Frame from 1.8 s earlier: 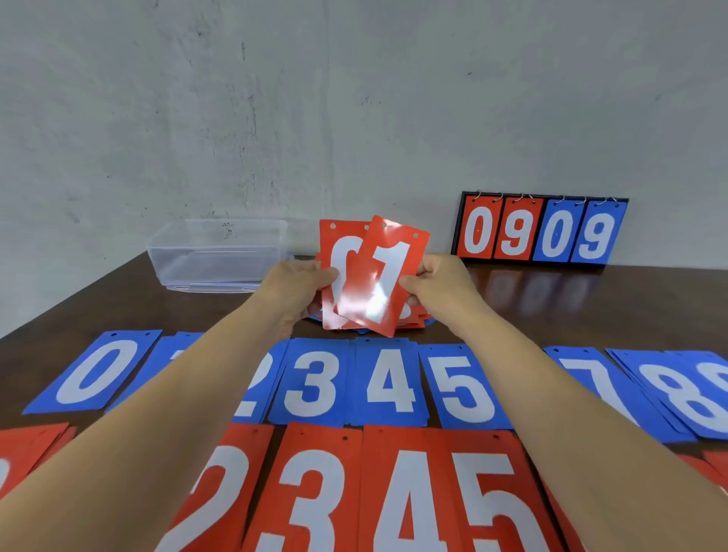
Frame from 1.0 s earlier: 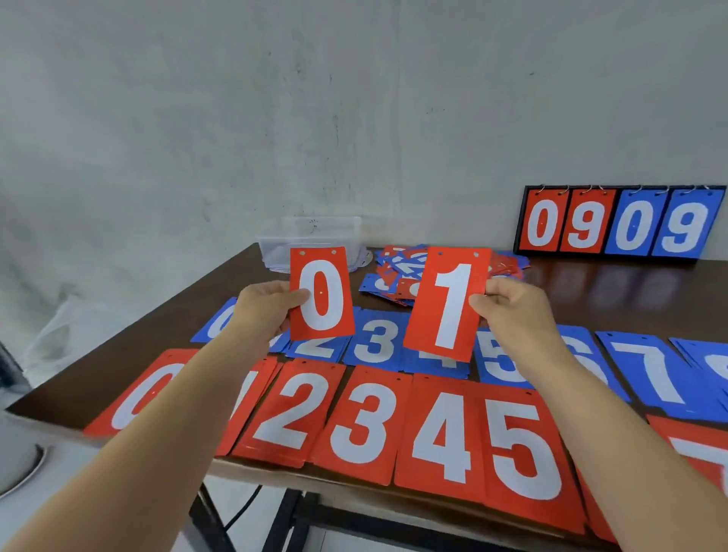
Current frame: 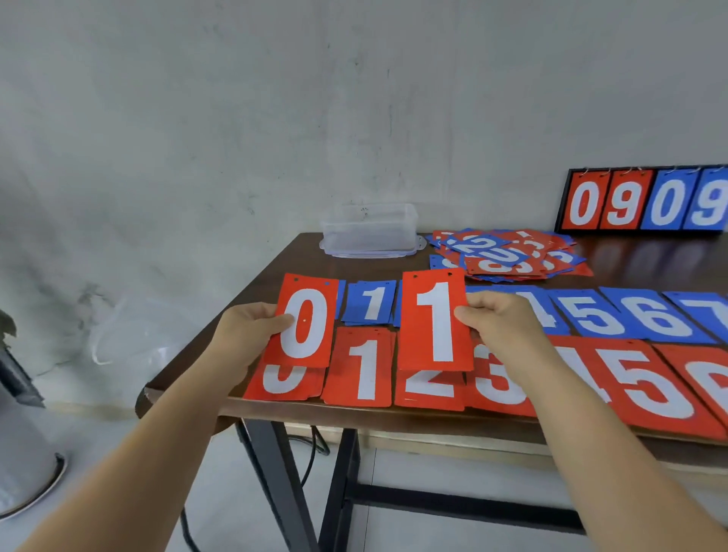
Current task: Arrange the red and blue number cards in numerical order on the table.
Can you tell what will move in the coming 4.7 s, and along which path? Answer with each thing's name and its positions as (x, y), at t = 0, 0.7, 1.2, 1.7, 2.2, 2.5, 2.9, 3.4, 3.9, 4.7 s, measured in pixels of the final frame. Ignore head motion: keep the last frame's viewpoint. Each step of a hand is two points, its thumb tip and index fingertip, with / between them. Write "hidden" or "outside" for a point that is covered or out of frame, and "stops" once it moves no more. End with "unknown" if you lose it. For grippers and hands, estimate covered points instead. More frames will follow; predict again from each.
red 0 card: (304, 321) (298, 361) (291, 362) stops
red 1 card: (435, 320) (362, 367) (364, 373) stops
blue 2 card: (478, 242) (478, 242) (478, 242) (478, 242) (478, 242) (474, 243) (483, 256) (475, 262) (476, 262) (493, 246)
left hand: (296, 311)/(290, 314) (286, 349)/(265, 330) (332, 325)/(322, 298) (443, 276)/(433, 253) (448, 257)/(438, 243) (438, 259)/(429, 245) (450, 252)/(440, 239) (442, 255)/(433, 242) (442, 257)/(432, 243) (455, 249)/(445, 236)
right hand: (458, 307)/(452, 301) (380, 346)/(393, 337) (406, 329)/(418, 301) (520, 283)/(528, 270) (506, 246)/(523, 245) (480, 256)/(492, 230) (492, 244)/(506, 234) (478, 257)/(489, 230) (478, 258)/(487, 232) (502, 244)/(497, 224)

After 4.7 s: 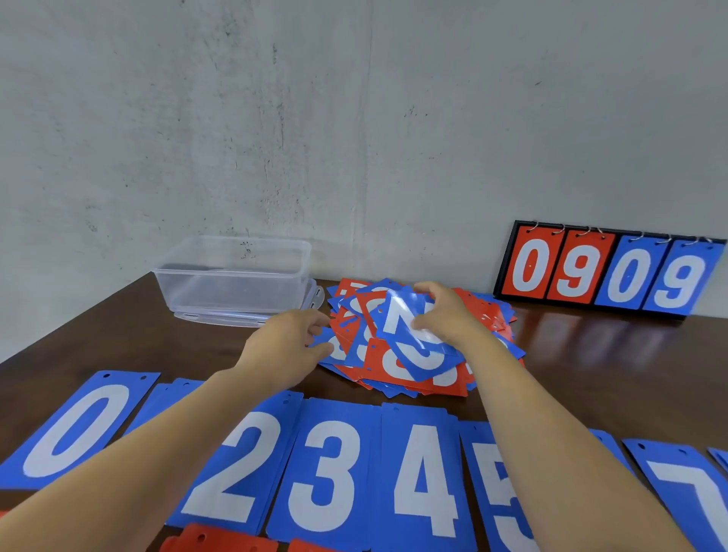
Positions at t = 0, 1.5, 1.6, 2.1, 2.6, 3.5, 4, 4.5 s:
blue 2 card: (407, 319) (412, 364) (417, 375) (383, 455) (277, 397) (256, 445) stops
blue 0 card: (425, 354) (370, 350) (362, 359) (205, 461) (58, 387) (87, 425) (77, 424) (77, 424)
left hand: (333, 339)/(327, 313) (360, 355)/(350, 383) (356, 366)/(337, 392) (184, 443)/(180, 453) (39, 387)/(40, 386) (59, 421)/(59, 391) (163, 400)/(180, 361) (291, 370)/(294, 344)
right hand: (414, 324)/(414, 290) (422, 366)/(418, 356) (429, 378)/(429, 371) (414, 460)/(440, 502) (288, 394)/(303, 396) (260, 443)/(303, 407) (299, 428)/(316, 432) (457, 410)/(474, 439)

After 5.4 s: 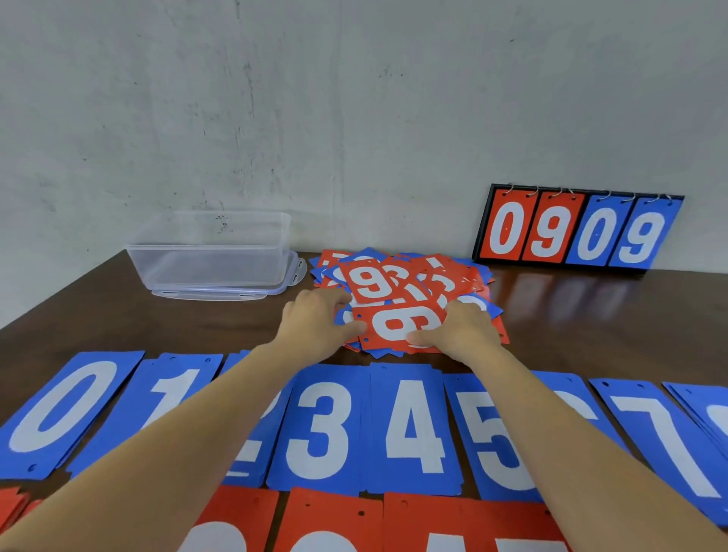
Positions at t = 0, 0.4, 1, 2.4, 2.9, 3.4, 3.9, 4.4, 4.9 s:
red 9 card: (404, 324) (404, 321) (290, 280) (357, 281) (419, 275) (496, 292) (580, 314) (723, 358) outside
red 9 card: (369, 281) (369, 281) (367, 277) (392, 276) (430, 275) (506, 292) (601, 323) outside outside
blue 9 card: hidden hidden (377, 318) (377, 318) (377, 318) (419, 316) (422, 304) (559, 315) outside
left hand: (367, 322)/(346, 295) (380, 329)/(353, 301) (255, 263)/(258, 274) (333, 260)/(337, 273) (384, 252)/(396, 268) (405, 323)/(376, 308) (384, 285)/(382, 297) (499, 295)/(489, 297) outside
right hand: (403, 332)/(442, 314) (404, 333)/(441, 313) (356, 286)/(394, 270) (421, 280)/(423, 286) (451, 287)/(455, 283) (524, 301)/(527, 291) (619, 345)/(617, 338) outside outside

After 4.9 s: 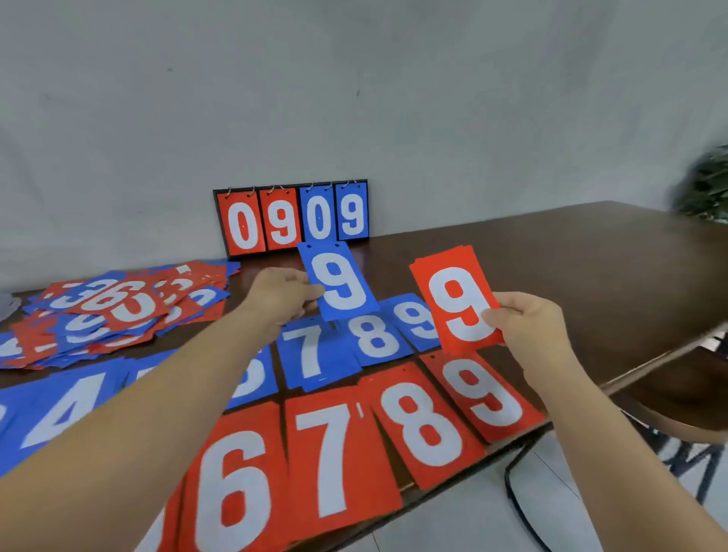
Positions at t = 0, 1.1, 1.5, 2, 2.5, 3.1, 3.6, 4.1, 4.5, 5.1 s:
red 9 card: (455, 300) (479, 392) hidden hidden hidden hidden hidden hidden hidden hidden
red 9 card: (458, 299) (459, 393) (464, 386) stops
blue 9 card: (338, 280) (424, 323) stops
red 0 card: (133, 307) (133, 307) (133, 307) (133, 307) (133, 307) (133, 307) (152, 324) (167, 299) (149, 295) (77, 293)
red 6 card: (110, 296) (110, 296) (110, 296) (110, 296) (110, 296) (110, 296) (127, 292) (171, 258) (169, 262) (152, 264)
left hand: (321, 289)/(320, 289) (399, 328)/(397, 320) (403, 319)/(388, 294) (288, 310)/(271, 270) (62, 338)/(54, 299) (8, 340)/outside outside (15, 319)/(12, 290) (97, 300)/(81, 294) (38, 308)/(34, 312)
right hand: (487, 306)/(484, 296) (499, 374)/(501, 353) (479, 362)/(480, 333) (345, 312)/(351, 266) (177, 301)/(194, 275) (106, 291)/(150, 289) (109, 301)/(166, 277) (177, 269)/(188, 267) (166, 280)/(184, 275) (170, 272)/(178, 275)

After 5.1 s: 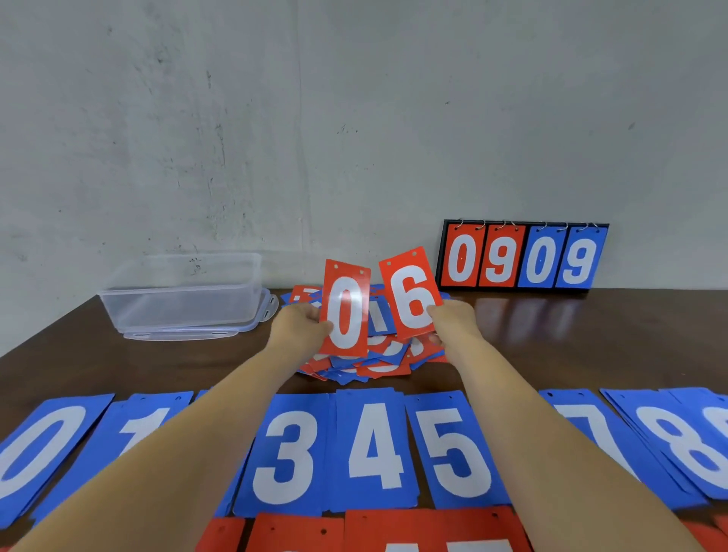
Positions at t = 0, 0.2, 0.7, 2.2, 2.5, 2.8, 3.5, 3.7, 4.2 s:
red 0 card: (345, 310) (339, 311) (324, 339) outside outside outside stops
red 6 card: (411, 294) (424, 298) (436, 338) outside outside outside outside outside outside
left hand: (328, 322)/(328, 327) (322, 322)/(320, 322) (305, 365)/(303, 355) outside outside outside outside/(335, 477) outside/(374, 470) (432, 507)/(403, 438)
right hand: (431, 307)/(431, 309) (440, 317)/(439, 312) (459, 357)/(460, 363) outside outside outside outside outside outside/(622, 538)

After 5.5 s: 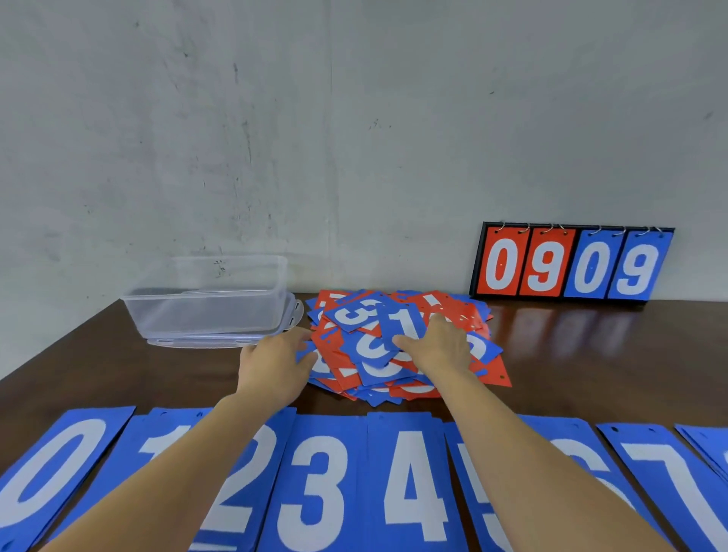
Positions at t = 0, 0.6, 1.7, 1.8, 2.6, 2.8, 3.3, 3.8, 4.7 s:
blue 1 card: (402, 324) (410, 308) (416, 270) (400, 265) (254, 316) (199, 341) (152, 449) (160, 467) (142, 453)
blue 3 card: (356, 314) (356, 314) (353, 287) (344, 287) (303, 333) (290, 362) (325, 451) (331, 466) (318, 484)
left hand: (312, 344)/(308, 325) (334, 324)/(327, 311) (323, 301)/(323, 304) (318, 310)/(318, 310) (219, 335)/(220, 338) (157, 356)/(158, 364) (108, 449)/(103, 465) (121, 460)/(128, 433) (262, 381)/(263, 364)
right hand: (394, 334)/(430, 325) (438, 328)/(430, 330) (433, 296)/(434, 302) (416, 296)/(417, 302) (291, 342)/(296, 353) (301, 379)/(299, 374) (329, 476)/(357, 421) (340, 485)/(360, 428) (380, 312)/(415, 314)

